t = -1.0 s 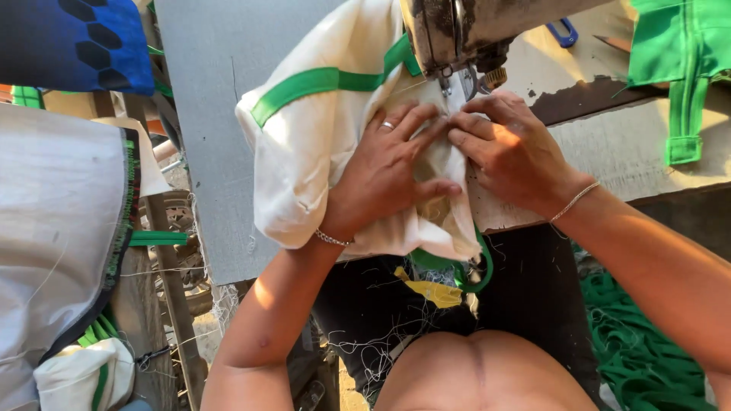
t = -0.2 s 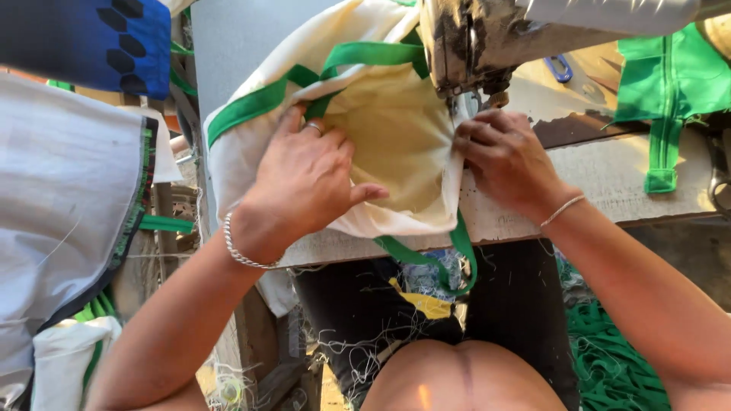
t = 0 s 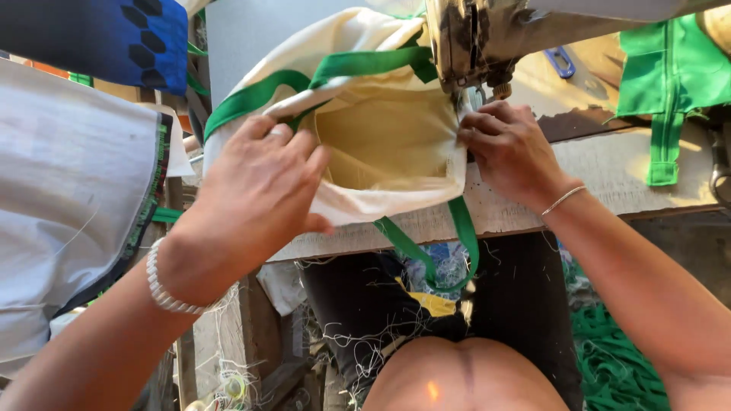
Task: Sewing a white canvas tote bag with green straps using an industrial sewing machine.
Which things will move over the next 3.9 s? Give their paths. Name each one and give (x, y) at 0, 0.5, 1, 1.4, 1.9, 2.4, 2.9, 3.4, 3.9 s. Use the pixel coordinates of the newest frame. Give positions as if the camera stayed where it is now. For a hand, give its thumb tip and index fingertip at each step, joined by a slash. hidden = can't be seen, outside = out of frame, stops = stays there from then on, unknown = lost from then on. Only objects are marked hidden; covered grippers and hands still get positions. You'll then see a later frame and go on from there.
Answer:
white canvas tote bag with green straps: (348, 126) (338, 195) (364, 219) (348, 196) (342, 206) (344, 211) (318, 172) (320, 196) (319, 200)
left hand: (340, 223)/(309, 178) (305, 314)/(337, 293) (454, 352)/(452, 329) (388, 217)/(369, 195) (456, 215)/(432, 195) (470, 289)/(459, 231) (336, 251)/(341, 220) (386, 274)/(382, 249) (383, 269)/(370, 258)
right hand: (468, 143)/(455, 137) (514, 223)/(466, 203) (466, 319)/(461, 306) (413, 305)/(415, 303) (412, 313)/(412, 316) (467, 210)/(450, 208) (420, 197)/(419, 190) (418, 198)/(412, 197) (418, 198)/(418, 198)

